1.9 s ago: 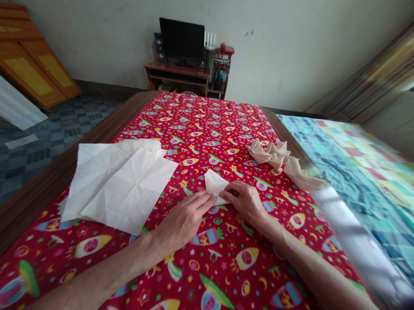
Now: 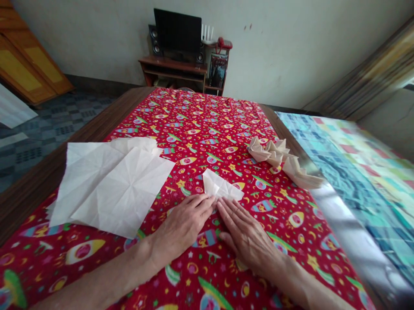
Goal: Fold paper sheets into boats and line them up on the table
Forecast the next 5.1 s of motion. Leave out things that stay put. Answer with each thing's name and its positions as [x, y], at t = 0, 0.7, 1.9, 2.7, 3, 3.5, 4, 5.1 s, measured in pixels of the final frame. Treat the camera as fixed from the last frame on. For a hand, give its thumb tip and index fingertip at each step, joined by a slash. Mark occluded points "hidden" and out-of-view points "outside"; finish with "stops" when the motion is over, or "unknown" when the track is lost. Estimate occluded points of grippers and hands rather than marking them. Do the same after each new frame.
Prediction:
left hand: [204, 217]/[218, 207] [214, 214]/[223, 200] [211, 188]/[220, 172] [209, 183]/[208, 183] [213, 185]/[211, 184] [205, 187]/[207, 189] [212, 207]/[223, 192] [209, 186]/[209, 173]
right hand: [221, 234]/[216, 206] [224, 223]/[218, 205] [232, 198]/[237, 194] [234, 189]/[237, 192] [228, 189]/[231, 190] [236, 195]/[229, 193] [238, 211]/[224, 197] [231, 193]/[235, 184]

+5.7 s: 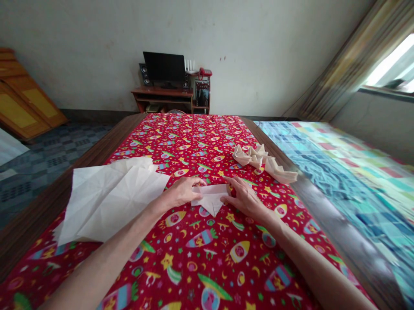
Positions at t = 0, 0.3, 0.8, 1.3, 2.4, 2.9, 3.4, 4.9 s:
small folded white paper: [212, 197] [212, 191] [211, 197] [209, 194] [209, 194] [209, 192] [209, 191] [205, 190]
left hand: [200, 196]/[205, 186] [201, 184]/[207, 184] [196, 203]/[197, 206] [192, 198]/[191, 201] [195, 192]/[199, 183] [217, 219]/[222, 200] [212, 217]/[217, 200] [191, 197]/[199, 190]
right hand: [223, 197]/[222, 179] [225, 186]/[227, 190] [224, 203]/[223, 206] [225, 199]/[228, 206] [224, 195]/[229, 202] [224, 195]/[228, 200] [222, 217]/[211, 199] [211, 197]/[211, 197]

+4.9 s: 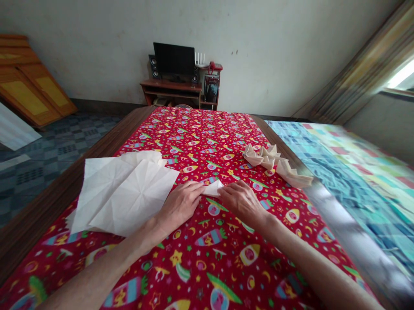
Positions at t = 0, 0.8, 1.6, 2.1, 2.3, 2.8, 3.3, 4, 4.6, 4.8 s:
small folded white paper: [214, 189] [207, 182] [213, 196] stops
left hand: [201, 194]/[208, 188] [213, 189]/[212, 188] [202, 194]/[210, 189] [204, 197]/[214, 186] [204, 197]/[213, 186] [206, 203]/[214, 199] [208, 208]/[215, 210] [206, 201]/[207, 201] [202, 194]/[200, 199] [204, 193]/[200, 198]
right hand: [220, 196]/[221, 196] [218, 192]/[213, 184] [224, 195]/[223, 197] [223, 196]/[222, 197] [223, 196]/[222, 197] [222, 199]/[219, 195] [221, 204]/[216, 201] [221, 200]/[217, 202] [219, 192]/[222, 197] [218, 191]/[224, 197]

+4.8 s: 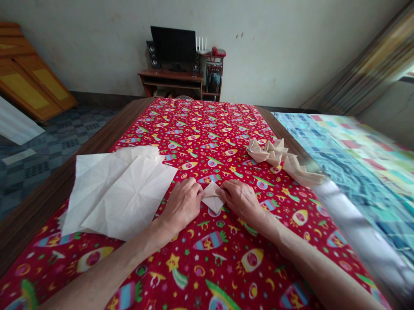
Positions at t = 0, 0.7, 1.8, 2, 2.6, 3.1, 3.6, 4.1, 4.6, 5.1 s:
small folded white paper: [213, 197] [214, 198] [211, 197] [212, 197] [213, 197] [216, 196] [218, 192] [223, 205] stops
left hand: [204, 192]/[200, 197] [214, 193]/[202, 196] [205, 194]/[196, 193] [205, 194]/[196, 193] [203, 193]/[198, 193] [216, 191]/[212, 196] [213, 196]/[212, 190] [215, 210]/[214, 211] stops
right hand: [220, 189]/[225, 196] [219, 191]/[223, 197] [215, 200]/[210, 195] [216, 209]/[208, 204] [228, 205]/[221, 202] [220, 199]/[212, 187] [226, 194]/[224, 196] [235, 210]/[230, 202] [232, 214]/[228, 210] [232, 216]/[227, 213]

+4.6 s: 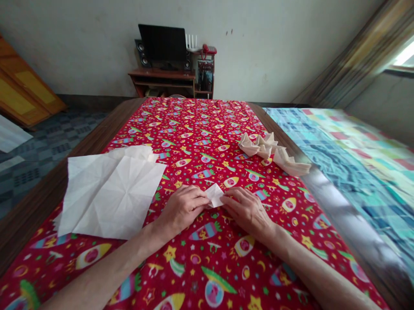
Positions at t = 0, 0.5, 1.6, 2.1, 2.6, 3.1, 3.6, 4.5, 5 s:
small folded white paper: [215, 195] [216, 196] [214, 193] [217, 192] [215, 191] [214, 193] [211, 189] [211, 178] [215, 185]
left hand: [209, 204]/[210, 204] [208, 204]/[210, 205] [207, 193]/[204, 190] [207, 211]/[221, 196] [212, 216]/[218, 194] [197, 210]/[203, 196] [202, 193]/[209, 188] [211, 180]/[214, 170] [209, 182]/[219, 171]
right hand: [225, 205]/[221, 202] [225, 207]/[221, 205] [223, 196]/[229, 202] [222, 195]/[230, 201] [226, 217]/[216, 198] [234, 214]/[225, 200] [217, 196]/[219, 194] [217, 186]/[216, 189] [221, 183]/[221, 186]

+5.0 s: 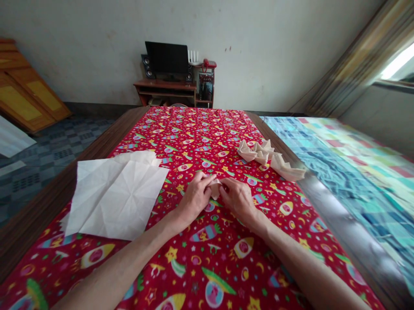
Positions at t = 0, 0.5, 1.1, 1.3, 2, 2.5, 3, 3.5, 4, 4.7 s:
small folded white paper: [215, 189] [216, 191] [213, 192] [216, 191] [217, 201] [217, 201] [218, 193] [220, 197] stops
left hand: [209, 186]/[218, 175] [212, 191]/[218, 185] [209, 187]/[215, 178] [213, 195]/[219, 172] [212, 192]/[215, 193] [211, 195]/[207, 199] [219, 196]/[220, 180] [217, 204]/[225, 190] [212, 200]/[216, 202] [212, 194]/[208, 199]
right hand: [221, 187]/[220, 190] [223, 192]/[217, 186] [221, 190]/[216, 188] [224, 188]/[217, 187] [222, 193]/[214, 193] [221, 194]/[214, 194] [226, 189]/[221, 188] [230, 195]/[223, 194] [228, 199]/[223, 200] [227, 196]/[227, 200]

